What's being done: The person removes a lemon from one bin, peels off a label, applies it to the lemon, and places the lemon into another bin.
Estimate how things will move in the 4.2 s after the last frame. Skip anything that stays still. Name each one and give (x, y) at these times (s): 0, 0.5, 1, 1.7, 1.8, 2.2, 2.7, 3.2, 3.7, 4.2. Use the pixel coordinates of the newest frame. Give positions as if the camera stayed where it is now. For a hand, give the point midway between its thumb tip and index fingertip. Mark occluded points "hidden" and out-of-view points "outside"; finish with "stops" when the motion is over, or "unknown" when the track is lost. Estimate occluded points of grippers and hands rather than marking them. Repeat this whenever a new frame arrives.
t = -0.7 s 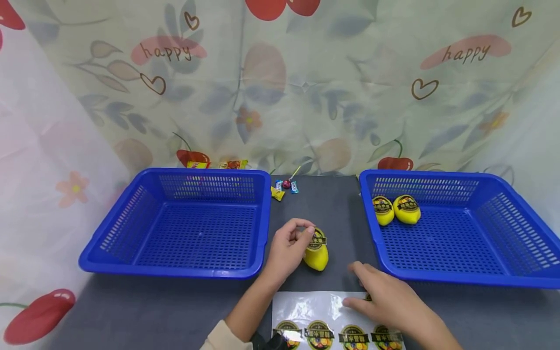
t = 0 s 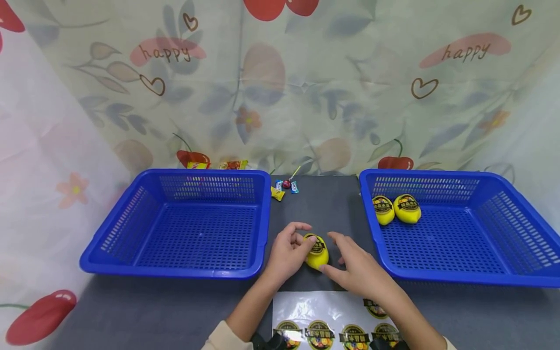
right hand: (322, 248) (313, 242) (316, 234) (318, 234) stops

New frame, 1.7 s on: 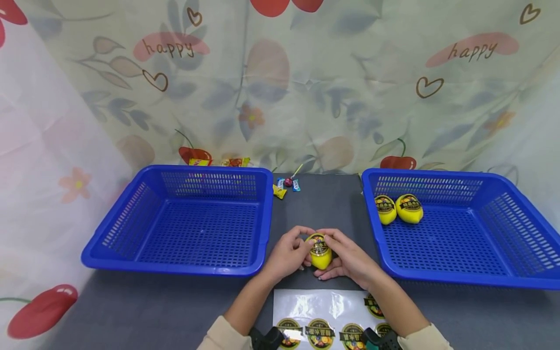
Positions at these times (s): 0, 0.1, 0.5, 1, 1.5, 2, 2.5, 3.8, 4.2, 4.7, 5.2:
yellow lemon: (319, 252) (320, 252) (320, 252) (321, 253) (321, 251) (321, 251) (321, 250) (325, 252) (373, 219) (401, 233) hidden
round black and gold sticker label: (319, 245) (319, 245) (320, 244) (320, 245) (321, 244) (321, 243) (320, 242) (323, 248) (378, 220) (404, 231) hidden
right hand: (319, 232) (319, 233) (318, 233) (321, 233) (324, 234) (324, 232) (322, 232) (316, 248) (361, 220) (391, 229) unknown

